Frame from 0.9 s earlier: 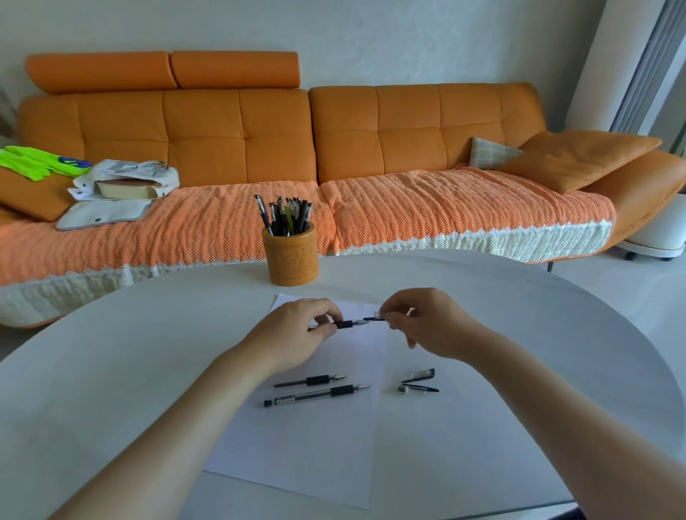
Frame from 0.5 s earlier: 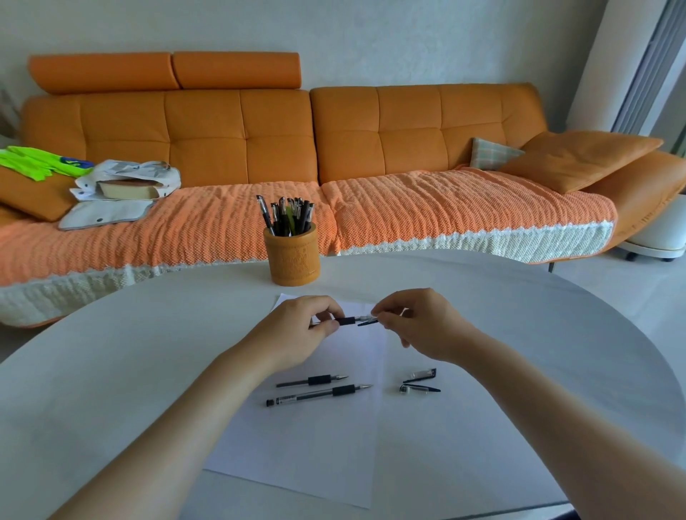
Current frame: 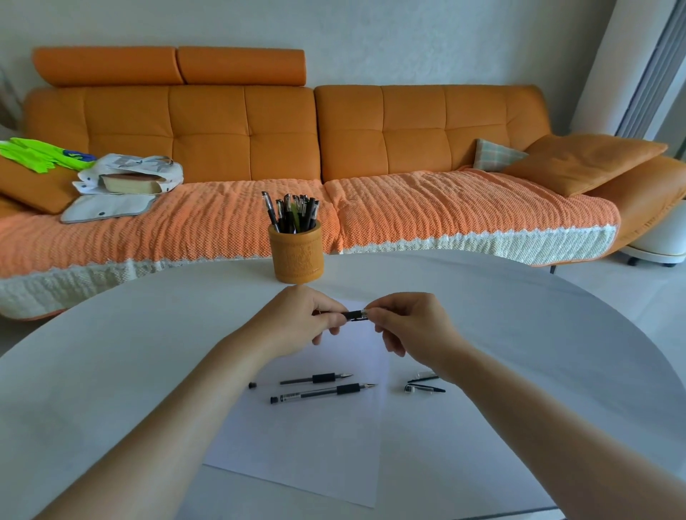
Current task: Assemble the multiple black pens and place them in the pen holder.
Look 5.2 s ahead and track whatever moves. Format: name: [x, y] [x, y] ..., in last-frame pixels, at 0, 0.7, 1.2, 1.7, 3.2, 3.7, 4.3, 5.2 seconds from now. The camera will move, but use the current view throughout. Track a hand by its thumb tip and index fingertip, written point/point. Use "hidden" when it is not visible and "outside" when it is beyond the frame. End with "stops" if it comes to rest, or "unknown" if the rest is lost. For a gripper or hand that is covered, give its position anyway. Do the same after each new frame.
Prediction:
black gel pen: [346, 315] [311, 230] [283, 204] hidden hidden hidden hidden hidden
black gel pen: [301, 381] [301, 381] [301, 381] [301, 381] [316, 351] [333, 323] [336, 321] [303, 230]
clear pen cap with black clip: [362, 315] [339, 204] hidden hidden hidden hidden hidden hidden
clear pen cap with black clip: [424, 376] [424, 376] [424, 376] [424, 376] [404, 348] [378, 322] [361, 323] [330, 208]
left hand: [343, 313]/[347, 326] [298, 250]/[299, 251] [287, 253]/[272, 234] [292, 259]/[287, 250] [334, 340]/[336, 346] [346, 320]/[353, 322] [349, 323]/[352, 334] [297, 240]/[294, 234]
right hand: [374, 310]/[369, 320] [325, 213]/[321, 221] [283, 207]/[294, 219] [294, 227]/[299, 220] [411, 342]/[405, 345] [388, 318]/[381, 316] [370, 320]/[364, 321] [320, 211]/[315, 214]

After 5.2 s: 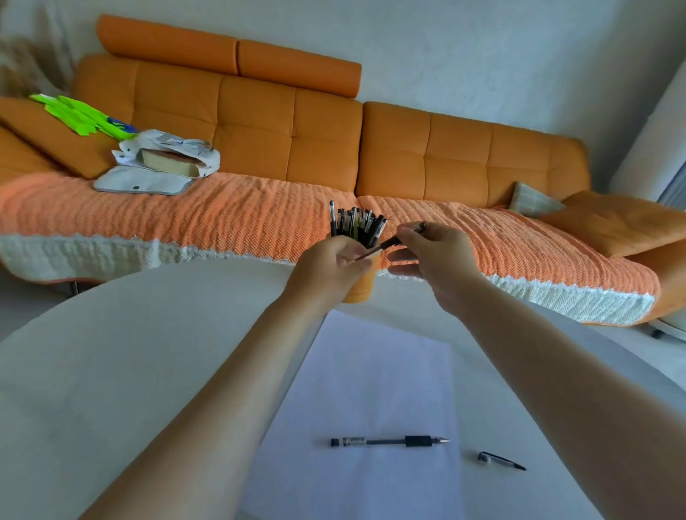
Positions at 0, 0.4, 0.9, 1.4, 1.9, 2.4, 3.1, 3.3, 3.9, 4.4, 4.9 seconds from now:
black gel pen: [376, 250] [373, 225] hidden hidden hidden hidden hidden hidden hidden hidden hidden
black gel pen with barcode label: [389, 442] [389, 442] [389, 442] [389, 442] [389, 439] [410, 375] [405, 367] [409, 361] [421, 295] [358, 203] [349, 222]
clear pen cap with black clip: [414, 232] [386, 196] hidden hidden hidden hidden hidden hidden hidden hidden hidden
clear pen cap with black clip: [499, 461] [499, 461] [499, 461] [499, 461] [496, 457] [460, 362] [432, 362] [434, 358] [456, 277] [373, 176] hidden
left hand: [370, 259]/[366, 252] [345, 277]/[334, 234] [346, 282]/[337, 236] [411, 340]/[406, 334] [419, 452]/[409, 432] [422, 373]/[424, 380] [418, 363]/[416, 372] [419, 360]/[418, 368] [427, 300]/[423, 297] [340, 259]/[325, 227] [345, 279]/[340, 237]
right hand: [402, 233]/[397, 236] [378, 199]/[381, 212] [356, 229]/[366, 210] [417, 351]/[415, 355] [494, 474]/[489, 461] [481, 359]/[471, 354] [455, 367]/[449, 360] [456, 360]/[452, 355] [436, 292]/[431, 297] [369, 194]/[362, 199] [346, 236]/[352, 238]

